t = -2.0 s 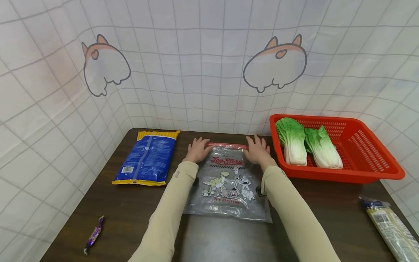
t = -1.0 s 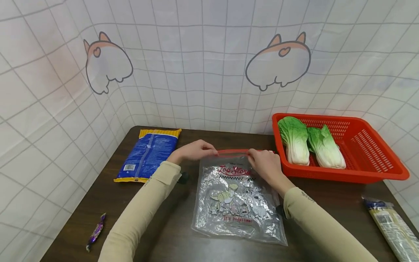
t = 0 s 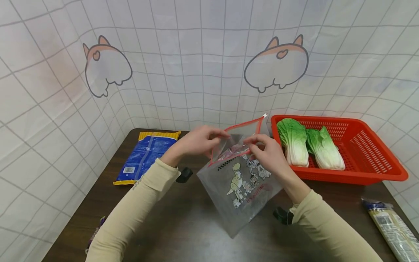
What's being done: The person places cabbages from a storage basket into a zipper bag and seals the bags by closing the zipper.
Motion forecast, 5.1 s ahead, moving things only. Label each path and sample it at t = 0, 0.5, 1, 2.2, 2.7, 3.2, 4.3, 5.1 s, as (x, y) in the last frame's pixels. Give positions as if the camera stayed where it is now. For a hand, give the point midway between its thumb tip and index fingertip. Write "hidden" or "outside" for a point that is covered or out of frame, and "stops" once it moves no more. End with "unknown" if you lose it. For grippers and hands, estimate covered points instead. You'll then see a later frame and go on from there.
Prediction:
clear printed zipper bag with red seal: (241, 175) (219, 137) (221, 154) (229, 148) (229, 147) (231, 147) (231, 148) (228, 149)
left hand: (224, 137) (237, 137) (235, 157) (226, 140) (221, 143) (225, 143) (227, 141) (222, 143)
right hand: (244, 142) (238, 131) (248, 159) (249, 156) (250, 155) (252, 154) (282, 132) (299, 124)

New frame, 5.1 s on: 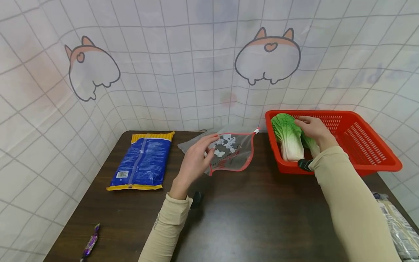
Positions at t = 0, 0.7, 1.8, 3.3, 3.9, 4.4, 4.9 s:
napa cabbage with rounded green leaves: (288, 137) (288, 137) (287, 138) (291, 127) (288, 115) (280, 117) (276, 125)
right hand: (293, 119) (286, 123) (282, 137) (288, 125) (291, 115) (286, 126) (287, 138)

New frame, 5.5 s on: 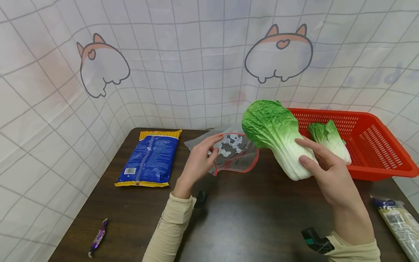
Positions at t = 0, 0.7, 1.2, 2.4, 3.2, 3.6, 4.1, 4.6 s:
clear printed zipper bag with red seal: (227, 148) (224, 148) (220, 149) (219, 143) (222, 142) (224, 140) (221, 142) (221, 143)
napa cabbage with rounded green leaves: (278, 138) (268, 144) (260, 149) (250, 164) (254, 163) (252, 158) (246, 158) (244, 157)
right hand: (295, 149) (286, 153) (279, 156) (261, 170) (263, 161) (261, 154) (251, 156) (247, 153)

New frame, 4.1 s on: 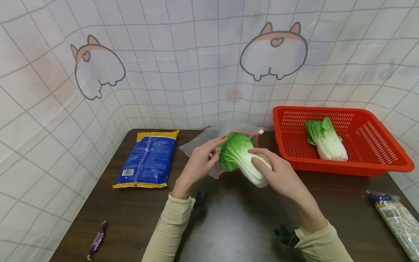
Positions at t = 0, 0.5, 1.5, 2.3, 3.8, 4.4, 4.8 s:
clear printed zipper bag with red seal: (218, 142) (218, 142) (213, 144) (218, 143) (209, 151) (213, 152) (216, 154)
napa cabbage with rounded green leaves: (243, 157) (241, 156) (234, 156) (238, 143) (219, 157) (222, 161) (225, 162)
right hand: (248, 154) (244, 152) (237, 165) (239, 154) (238, 146) (254, 149) (252, 154)

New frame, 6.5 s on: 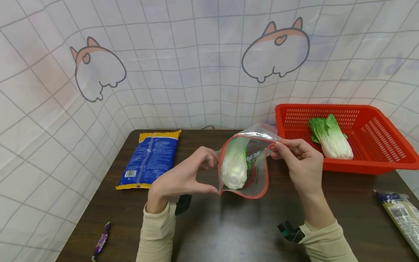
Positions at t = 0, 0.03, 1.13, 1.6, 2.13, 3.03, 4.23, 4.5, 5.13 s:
clear printed zipper bag with red seal: (245, 159) (245, 159) (238, 139) (240, 140) (236, 149) (240, 153) (224, 142) stops
napa cabbage with rounded green leaves: (236, 163) (236, 163) (226, 148) (227, 149) (228, 158) (237, 168) (212, 144) stops
left hand: (216, 179) (215, 182) (190, 138) (202, 145) (215, 147) (212, 142) (219, 143) (220, 142) (217, 144)

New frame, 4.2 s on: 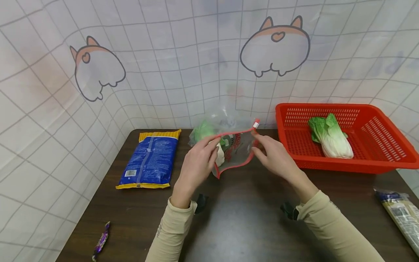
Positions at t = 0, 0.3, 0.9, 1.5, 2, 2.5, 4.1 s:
right hand: (249, 142) (251, 143) (253, 147) (253, 146) (263, 149) (302, 127) (330, 134)

